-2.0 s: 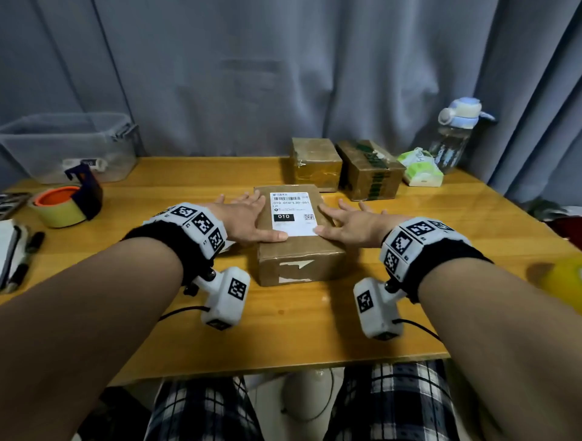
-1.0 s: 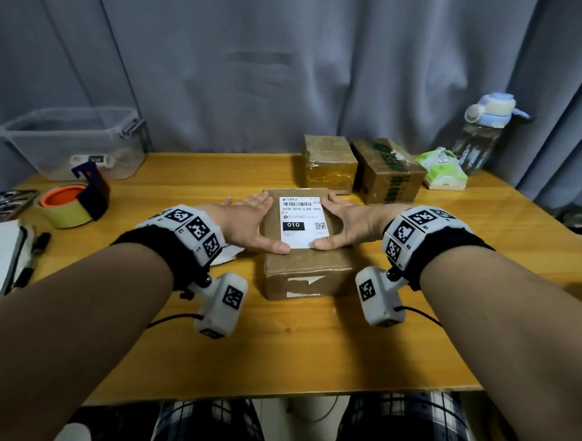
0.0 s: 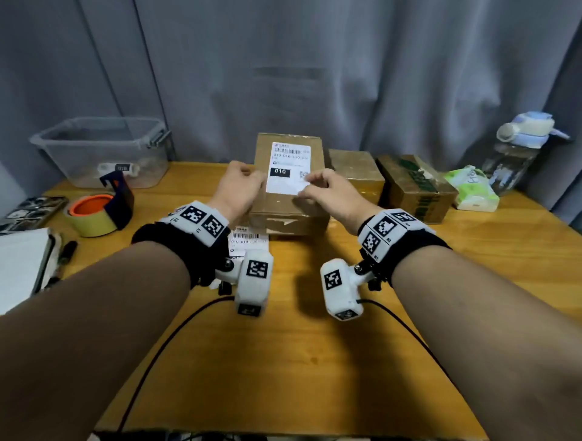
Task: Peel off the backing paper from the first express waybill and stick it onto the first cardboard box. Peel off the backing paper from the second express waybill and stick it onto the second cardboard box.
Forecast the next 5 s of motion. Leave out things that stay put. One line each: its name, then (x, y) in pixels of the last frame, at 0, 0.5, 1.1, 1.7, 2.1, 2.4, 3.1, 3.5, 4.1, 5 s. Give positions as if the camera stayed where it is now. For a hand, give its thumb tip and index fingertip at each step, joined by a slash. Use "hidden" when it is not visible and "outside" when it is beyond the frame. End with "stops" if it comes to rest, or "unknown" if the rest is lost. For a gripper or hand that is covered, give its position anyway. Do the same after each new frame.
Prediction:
flat brown cardboard box with label: (288, 184) (277, 177) stops
white express waybill: (248, 246) (248, 246) (244, 249) (239, 231) (240, 198) (282, 192) (322, 212) (315, 228) (316, 228) (315, 234)
left hand: (264, 170)/(254, 167) (262, 180)/(262, 174) (241, 232)/(227, 222) (226, 199)/(225, 201) (209, 181)/(210, 182) (252, 171)/(250, 170) (301, 191)/(303, 200) (304, 197)/(311, 201) (306, 198)/(311, 201) (306, 203)/(309, 208)
right hand: (298, 195)/(305, 181) (282, 199)/(287, 179) (279, 212)/(278, 203) (259, 236)/(271, 213) (257, 227)/(258, 212) (279, 184)/(300, 168) (318, 191)/(322, 189) (313, 198)/(309, 194) (316, 199)/(308, 196) (309, 201)/(305, 204)

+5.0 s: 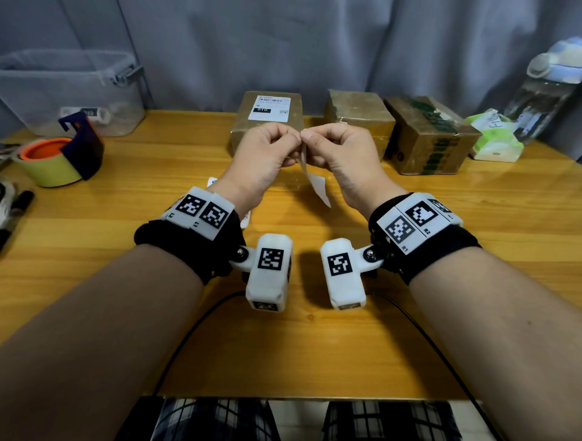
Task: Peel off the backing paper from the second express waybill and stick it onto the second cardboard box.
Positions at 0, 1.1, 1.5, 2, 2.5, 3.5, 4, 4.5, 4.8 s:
white express waybill: (312, 170) (319, 162) (320, 167) (319, 164) (312, 165) (330, 161) (330, 156) (333, 155) (337, 153)
white backing paper: hidden hidden (307, 144) (312, 145) (304, 154) (321, 152) (315, 151) (311, 157) (307, 155)
left hand: (301, 137)/(305, 142) (305, 135)/(308, 145) (303, 141)/(303, 149) (313, 147)/(310, 149) (306, 132)/(307, 151) (324, 144)/(320, 150) (312, 146)/(310, 155) (300, 151)/(305, 165) (293, 147)/(296, 161)
right hand: (304, 134)/(300, 138) (312, 139)/(306, 144) (321, 139)/(312, 144) (316, 138)/(315, 149) (314, 143)/(303, 151) (322, 131)/(324, 143) (339, 125)/(332, 141) (352, 132)/(346, 144) (360, 134)/(349, 145)

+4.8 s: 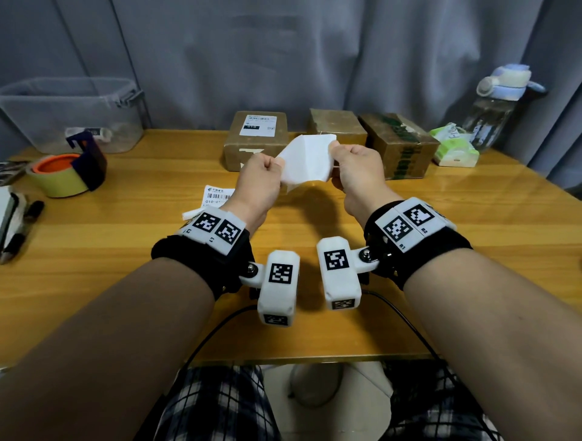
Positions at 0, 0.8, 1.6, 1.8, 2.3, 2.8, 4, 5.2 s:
white express waybill: (316, 159) (318, 159) (315, 160) (315, 160) (317, 159) (316, 159) (313, 150) (346, 145)
white backing paper: (291, 162) (292, 162) (283, 167) (281, 168) (277, 169) (270, 170) (250, 168) (238, 189)
left hand: (279, 155)/(282, 167) (280, 153)/(281, 164) (272, 165)/(269, 174) (269, 167)/(266, 175) (256, 170)/(262, 177) (242, 171)/(244, 173) (216, 171)/(217, 179) (230, 177)/(225, 188)
right hand: (334, 143)/(326, 153) (324, 153)/(321, 160) (330, 152)/(327, 159) (331, 152)/(329, 161) (335, 151)/(335, 160) (336, 150)/(334, 157) (344, 140)/(337, 143) (364, 139)/(363, 139)

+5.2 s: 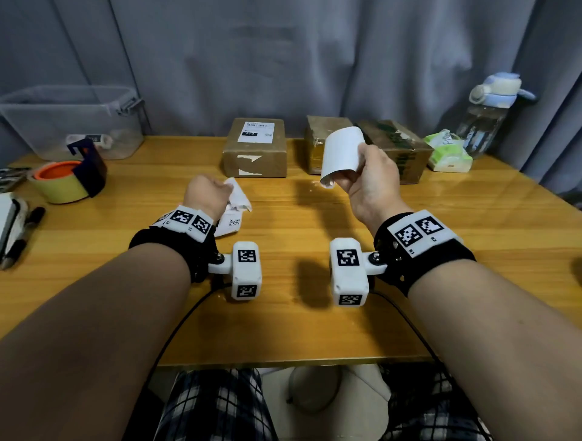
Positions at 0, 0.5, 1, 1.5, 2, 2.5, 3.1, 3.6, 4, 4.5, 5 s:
small cardboard box with glossy tape: (329, 145) (329, 145) (329, 145) (329, 145) (329, 145) (335, 142) (334, 170) (328, 194) stops
white express waybill: (341, 153) (329, 143) (326, 139) (315, 153) (350, 110) (351, 99) (350, 131) (359, 143) (341, 158) (333, 158) (341, 153)
left hand: (228, 183)/(223, 194) (325, 178)/(306, 148) (305, 150)/(301, 153) (296, 147)/(303, 157) (305, 107)/(308, 112) (332, 119)/(300, 112) (325, 147)/(313, 136) (308, 174)/(307, 163) (319, 152)/(318, 146) (313, 147)/(315, 141) (318, 146)/(311, 130)
right hand: (359, 146)/(357, 146) (344, 137)/(334, 143) (347, 125)/(314, 142) (323, 165)/(321, 151) (360, 125)/(353, 113) (361, 112)/(361, 100) (364, 139)/(366, 128) (374, 155)/(372, 147) (359, 165)/(361, 158) (348, 169)/(338, 165) (348, 149)/(342, 152)

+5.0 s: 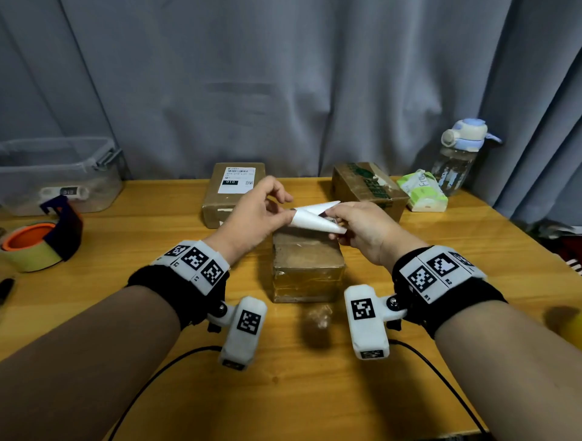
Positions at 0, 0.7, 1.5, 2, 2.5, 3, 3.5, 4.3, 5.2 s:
white express waybill: (317, 218) (305, 219) (305, 220) (306, 216) (306, 218) (306, 220) (305, 219) (304, 224) (305, 225)
left hand: (294, 212)/(287, 201) (302, 228)/(297, 199) (291, 216)/(293, 201) (290, 217)/(293, 200) (291, 224)/(294, 202) (292, 225)/(295, 205) (294, 221)/(293, 201) (294, 225)/(292, 207) (303, 232)/(285, 198)
right hand: (325, 212)/(319, 215) (312, 226)/(309, 211) (310, 228)/(310, 224) (316, 220)/(313, 224) (317, 222)/(318, 227) (318, 223)/(320, 230) (315, 225)/(318, 229) (316, 226)/(315, 228) (322, 212)/(318, 234)

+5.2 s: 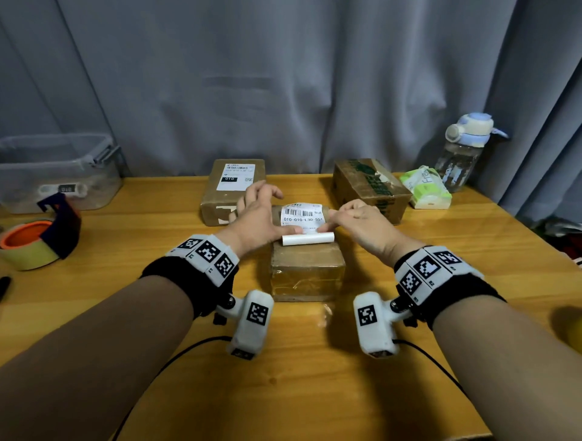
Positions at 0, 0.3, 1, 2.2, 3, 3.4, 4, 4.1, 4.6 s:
left hand: (302, 230)/(284, 196) (301, 243)/(288, 201) (309, 258)/(281, 191) (303, 251)/(296, 226) (302, 252)/(303, 234) (305, 253)/(297, 216) (304, 253)/(279, 205) (306, 244)/(277, 199) (294, 225)/(284, 204)
right hand: (321, 210)/(317, 233) (315, 235)/(315, 232) (307, 260)/(316, 232) (327, 244)/(334, 212) (305, 246)/(298, 230) (302, 228)/(295, 222) (303, 222)/(314, 205) (304, 223)/(314, 201) (314, 216)/(315, 203)

